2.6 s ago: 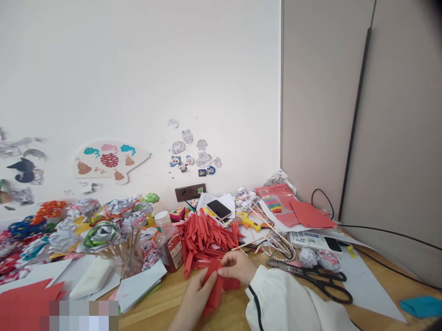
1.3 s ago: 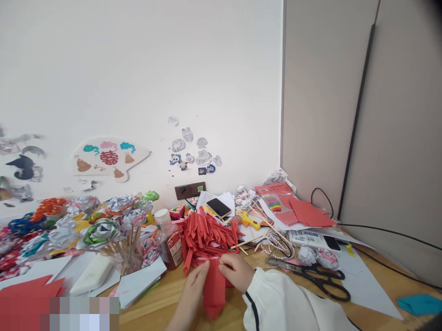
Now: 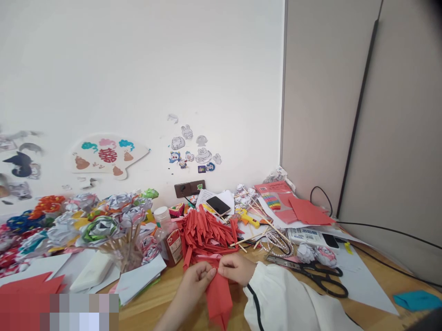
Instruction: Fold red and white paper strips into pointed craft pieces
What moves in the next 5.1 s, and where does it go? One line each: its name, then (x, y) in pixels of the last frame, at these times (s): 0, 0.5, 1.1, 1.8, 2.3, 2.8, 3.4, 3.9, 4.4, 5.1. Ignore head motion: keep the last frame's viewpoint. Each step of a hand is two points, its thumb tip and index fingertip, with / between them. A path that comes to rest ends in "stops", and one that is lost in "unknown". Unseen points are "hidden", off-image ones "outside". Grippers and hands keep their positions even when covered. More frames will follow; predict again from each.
red paper piece with pointed ends: (219, 297) (215, 262) (216, 263) (217, 264) (218, 271) (220, 270) (219, 271) (221, 272) (223, 284) (222, 273)
left hand: (219, 269)/(212, 282) (210, 259)/(207, 261) (206, 258)/(207, 255) (208, 259)/(208, 261) (215, 265)/(214, 271) (217, 268)/(218, 272) (216, 267)/(213, 279) (215, 268)/(211, 279) (217, 290)/(211, 300) (225, 286)/(218, 298)
right hand: (220, 272)/(224, 278) (223, 257)/(224, 262) (225, 256)/(219, 252) (226, 254)/(221, 255) (221, 265)/(220, 263) (221, 263)/(219, 265) (224, 261)/(224, 262) (226, 257)/(231, 261) (224, 260)/(231, 266) (223, 254)/(220, 253)

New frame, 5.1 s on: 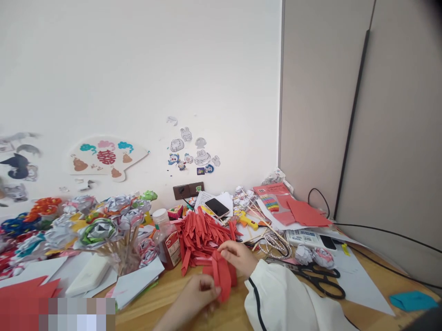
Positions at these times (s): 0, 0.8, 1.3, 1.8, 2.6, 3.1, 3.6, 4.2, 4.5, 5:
red paper piece with pointed ends: (221, 275) (211, 261) (212, 259) (212, 263) (213, 269) (213, 271) (217, 273) (216, 273) stops
left hand: (224, 288)/(217, 301) (205, 259)/(202, 261) (203, 257)/(203, 257) (201, 261)/(203, 259) (209, 266)/(207, 265) (214, 273)/(213, 279) (214, 272)/(210, 278) (213, 268)/(211, 268) (214, 268)/(212, 269) (212, 271)/(208, 269)
right hand: (221, 256)/(218, 255) (222, 258)/(220, 262) (220, 259)/(223, 257) (222, 255)/(220, 253) (219, 264)/(219, 262) (215, 273)/(214, 272) (223, 268)/(224, 269) (221, 265)/(221, 267) (219, 275)/(218, 266) (220, 268)/(215, 266)

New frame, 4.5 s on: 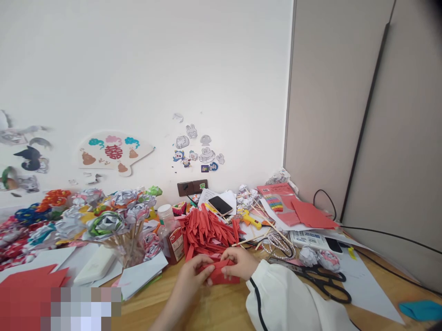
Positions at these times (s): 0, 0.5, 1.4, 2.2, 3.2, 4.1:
red paper piece with pointed ends: (218, 268) (216, 269) (212, 270) (215, 259) (209, 258) (206, 265)
left hand: (217, 265)/(215, 266) (215, 268)/(211, 266) (218, 274)/(216, 271) (212, 262)/(209, 261) (206, 255)/(203, 256) (200, 250)/(198, 244)
right hand: (222, 272)/(221, 264) (222, 265)/(217, 263) (222, 272)/(219, 269) (221, 264)/(220, 262) (216, 268)/(216, 264) (213, 275)/(217, 274)

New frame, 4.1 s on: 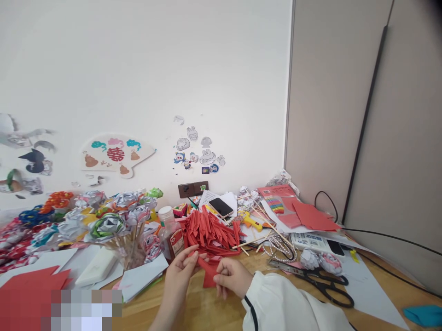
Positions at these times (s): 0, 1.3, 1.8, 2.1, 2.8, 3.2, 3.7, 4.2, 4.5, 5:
red paper piece with pointed ends: (207, 268) (204, 262) (214, 230) hidden hidden hidden hidden hidden hidden hidden
red paper rectangle: hidden hidden hidden (226, 272) (217, 276) (222, 257) (213, 264) (209, 269) (235, 253) (219, 268)
red paper rectangle: hidden hidden hidden hidden hidden hidden hidden (220, 275) (206, 287) (210, 305)
small stack of red paper rectangles: (210, 280) (210, 280) (221, 278) (223, 274) (225, 288) (230, 290) stops
left hand: (200, 253)/(199, 246) (186, 250)/(190, 246) (215, 291)/(222, 273) (217, 279)/(223, 281) (208, 265)/(209, 260) (216, 263)/(220, 279) (212, 257)/(214, 263) (205, 257)/(200, 263) (205, 264)/(204, 256) (225, 271)/(227, 261)
right hand: (214, 278)/(218, 277) (214, 274)/(218, 283) (216, 229)/(217, 232) (224, 279)/(223, 269) (226, 277)/(226, 281) (230, 248)/(229, 254) (219, 264)/(222, 268) (222, 264)/(227, 266) (236, 241)/(237, 250) (222, 261)/(220, 269)

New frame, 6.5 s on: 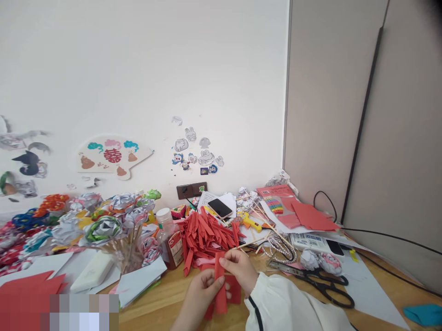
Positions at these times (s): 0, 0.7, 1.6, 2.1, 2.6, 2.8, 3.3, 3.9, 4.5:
red paper rectangle: (220, 281) (220, 282) (223, 276) (222, 270) (228, 278) (229, 278) (226, 277) (219, 274) (217, 279)
left hand: (226, 276)/(224, 282) (226, 277)/(225, 283) (229, 282)/(227, 289) (225, 276)/(220, 287) (230, 283)/(224, 297) (229, 283)/(222, 301) (228, 285)/(226, 280) (218, 271)/(221, 274) (220, 270)/(220, 275)
right hand: (221, 259)/(225, 266) (222, 259)/(226, 266) (226, 254)/(230, 260) (217, 274)/(216, 269) (228, 250)/(228, 257) (230, 247)/(233, 259) (227, 252)/(231, 266) (225, 252)/(218, 265) (219, 265)/(220, 264)

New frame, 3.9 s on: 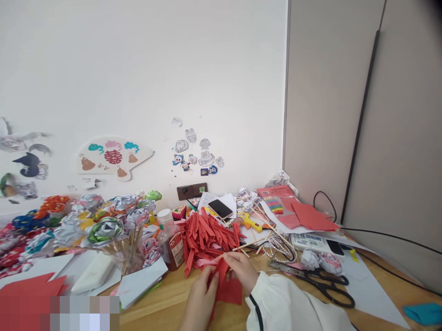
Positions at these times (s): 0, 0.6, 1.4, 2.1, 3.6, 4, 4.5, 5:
red paper rectangle: (220, 274) (218, 279) (216, 280) (216, 282) (224, 304) (224, 310) (222, 310) (220, 289)
left hand: (219, 272)/(222, 274) (221, 271)/(222, 276) (221, 272)/(223, 278) (220, 272)/(215, 284) (220, 273)/(220, 283) (224, 279)/(216, 290) (222, 277)/(214, 288) (216, 267)/(206, 279)
right hand: (226, 252)/(219, 265) (220, 266)/(221, 265) (222, 266)/(221, 270) (222, 274)/(220, 277) (222, 270)/(215, 267) (219, 276)/(216, 275) (220, 272)/(218, 274) (220, 277)/(218, 275)

